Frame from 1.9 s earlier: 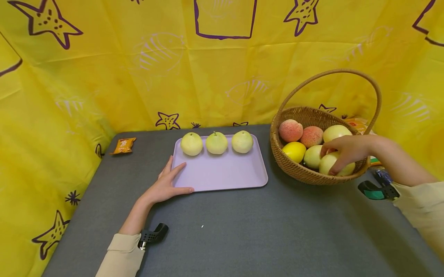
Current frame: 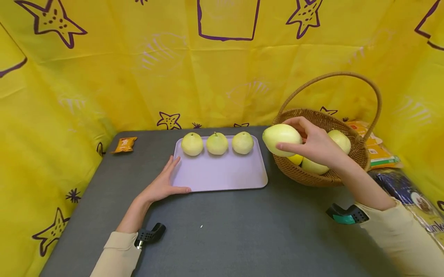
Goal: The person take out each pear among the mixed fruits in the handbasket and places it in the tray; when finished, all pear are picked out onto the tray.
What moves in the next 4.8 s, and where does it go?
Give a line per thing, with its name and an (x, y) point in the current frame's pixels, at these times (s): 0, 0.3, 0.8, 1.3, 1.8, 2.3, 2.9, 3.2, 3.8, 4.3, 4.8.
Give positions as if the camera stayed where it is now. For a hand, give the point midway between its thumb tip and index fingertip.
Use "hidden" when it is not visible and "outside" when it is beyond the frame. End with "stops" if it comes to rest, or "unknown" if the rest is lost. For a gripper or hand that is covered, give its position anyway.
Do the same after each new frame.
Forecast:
pale yellow pear: (282, 140) (267, 143) (242, 152) (227, 159) (210, 167) (196, 169) (190, 170) stops
right hand: (280, 135) (263, 137) (237, 149) (222, 156) (204, 163) (192, 167) (186, 168) (187, 169) (187, 170) (188, 170) (189, 166)

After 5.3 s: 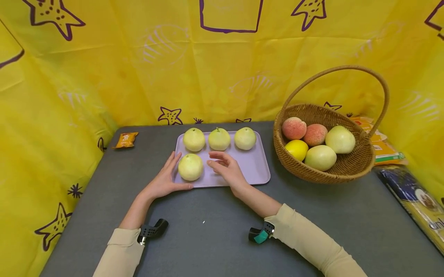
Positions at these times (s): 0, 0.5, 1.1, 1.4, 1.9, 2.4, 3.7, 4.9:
right hand: (205, 158) (221, 160) (239, 165) (249, 164) (270, 153) (293, 136) (330, 123) (335, 137)

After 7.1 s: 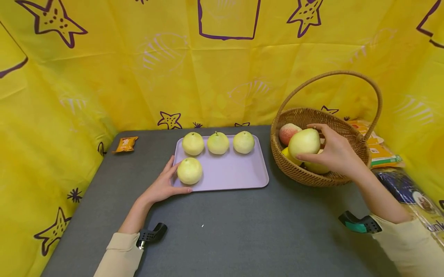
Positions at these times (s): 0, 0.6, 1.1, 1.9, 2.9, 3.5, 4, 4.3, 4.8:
pale yellow pear: (305, 144) (295, 141) (277, 151) (248, 169) (231, 172) (221, 170) stops
right hand: (302, 142) (294, 139) (275, 149) (244, 169) (226, 173) (216, 171) stops

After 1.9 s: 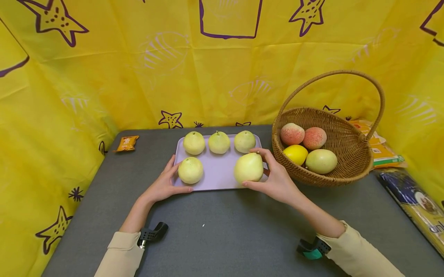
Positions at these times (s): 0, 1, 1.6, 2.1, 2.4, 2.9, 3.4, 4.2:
pale yellow pear: (249, 168) (232, 172) (222, 170) stops
right hand: (245, 168) (227, 172) (218, 170) (214, 170) (213, 169) (216, 170) (217, 169) (229, 169)

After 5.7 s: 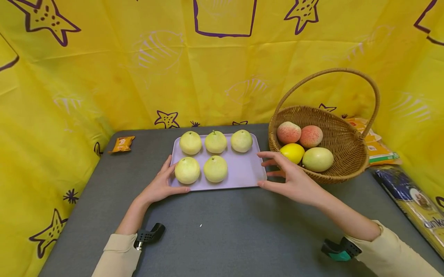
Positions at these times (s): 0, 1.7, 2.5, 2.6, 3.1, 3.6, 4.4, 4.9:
right hand: (257, 170) (303, 136) unknown

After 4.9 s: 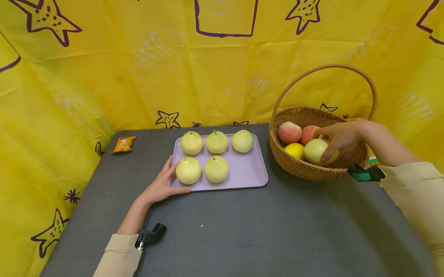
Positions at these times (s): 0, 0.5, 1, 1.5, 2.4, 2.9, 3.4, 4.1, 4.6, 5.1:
pale yellow pear: (320, 152) (313, 146) (310, 141) (307, 138) (303, 134) (280, 147) (260, 160) (250, 168) stops
right hand: (317, 151) (312, 146) (309, 140) (310, 137) (305, 134) (282, 146) (261, 159) (250, 168) stops

